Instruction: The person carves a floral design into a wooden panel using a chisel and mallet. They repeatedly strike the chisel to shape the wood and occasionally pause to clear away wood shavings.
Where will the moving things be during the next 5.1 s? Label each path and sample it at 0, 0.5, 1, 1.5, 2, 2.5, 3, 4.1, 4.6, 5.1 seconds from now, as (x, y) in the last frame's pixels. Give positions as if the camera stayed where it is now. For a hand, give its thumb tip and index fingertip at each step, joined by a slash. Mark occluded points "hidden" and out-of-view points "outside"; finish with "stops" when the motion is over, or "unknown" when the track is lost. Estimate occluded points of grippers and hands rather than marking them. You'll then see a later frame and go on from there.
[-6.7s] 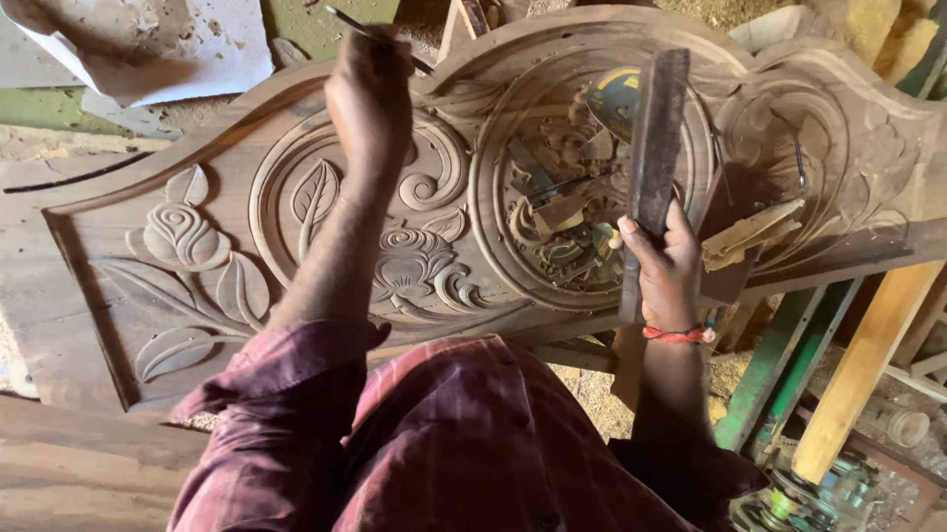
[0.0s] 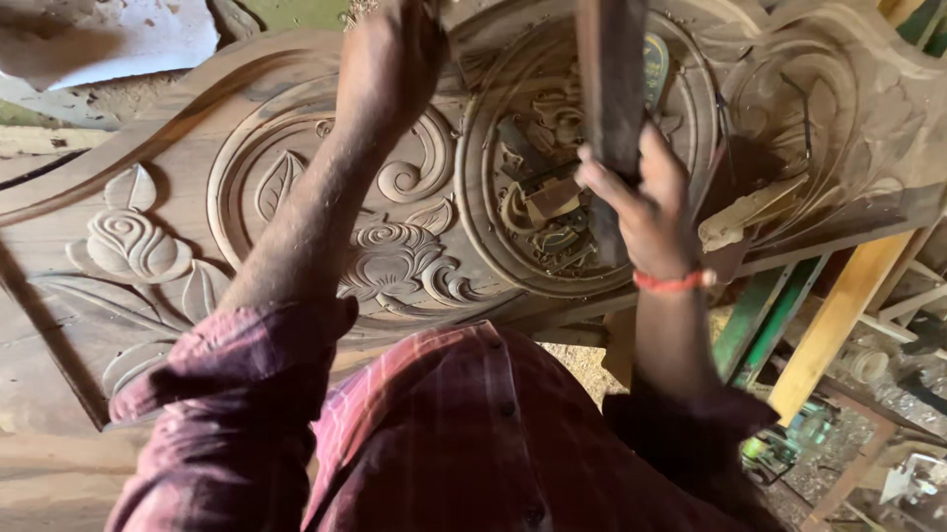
dark wooden mallet bar: (611, 111) (714, 150) (634, 94) (663, 91) (622, 91) (597, 102) (639, 188) (661, 216) (659, 263) (637, 254)
thin metal chisel: hidden hidden (487, 67) (488, 76) (495, 77) (484, 85) (350, 87) (391, 278) stops
right hand: (589, 166)/(602, 116) (676, 202)/(686, 179) (610, 132)/(633, 102) (624, 119)/(658, 77) (599, 134)/(622, 94) (577, 151)/(594, 140) (615, 230)/(624, 219) (638, 246)/(684, 228) (596, 281)/(626, 262) (586, 236)/(598, 217)

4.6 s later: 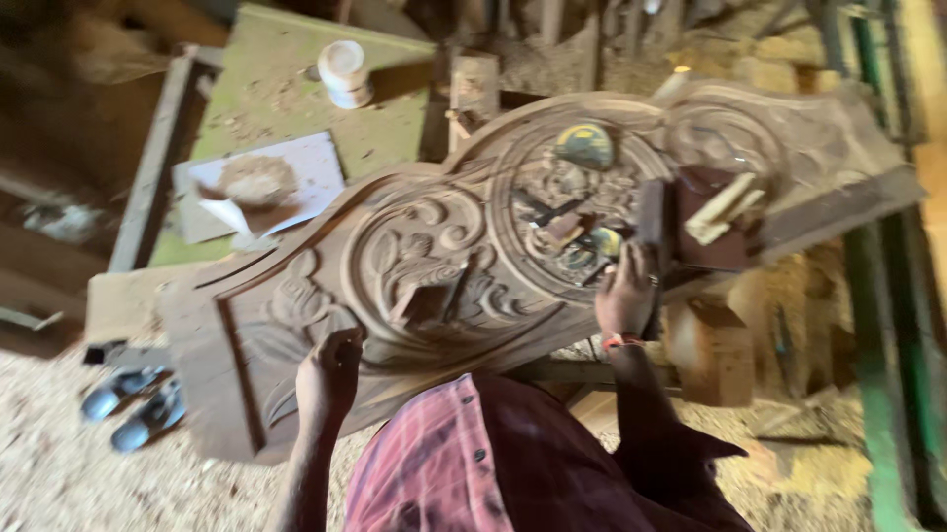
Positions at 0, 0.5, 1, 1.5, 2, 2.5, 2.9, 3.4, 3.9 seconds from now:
small green-yellow sandpaper piece: (605, 241) (613, 239) (538, 290) (454, 246) (456, 178) (457, 176) (470, 172) (461, 170) (475, 168)
left hand: (354, 339)/(356, 328) (444, 347)/(447, 336) (484, 322)/(485, 301) (468, 242)/(460, 238) (453, 208)/(468, 183) (469, 191)/(474, 187) (466, 189)/(473, 185) (470, 186)/(479, 175) (477, 183)/(484, 177)
right hand: (610, 270)/(623, 244) (601, 253)/(604, 237) (561, 286)/(533, 290) (540, 285)/(549, 272) (568, 274)/(571, 261) (568, 278)/(573, 266) (567, 272)/(571, 261) stops

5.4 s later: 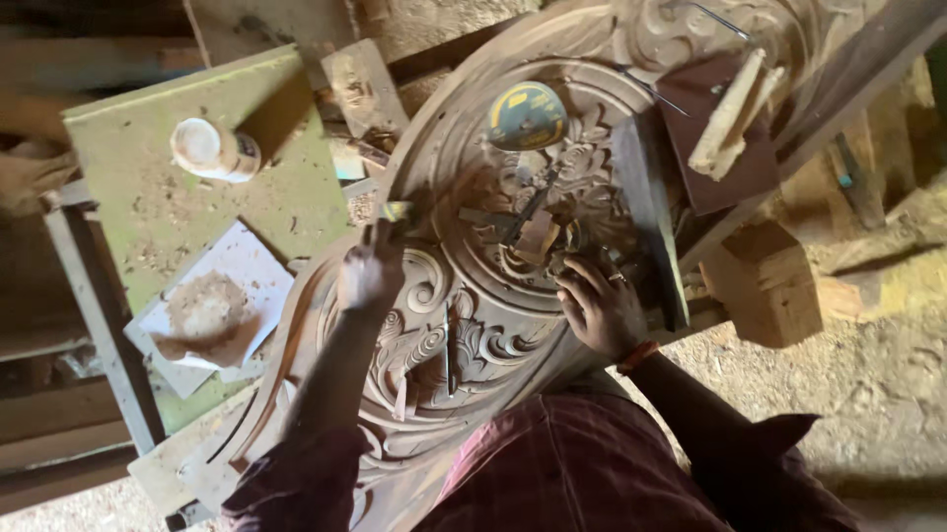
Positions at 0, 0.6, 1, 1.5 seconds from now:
small green-yellow sandpaper piece: (392, 213) (415, 191) (411, 199) (385, 268)
left hand: (394, 235)/(397, 213) (418, 217)/(408, 186) (417, 217)/(420, 217) (383, 283)/(377, 265)

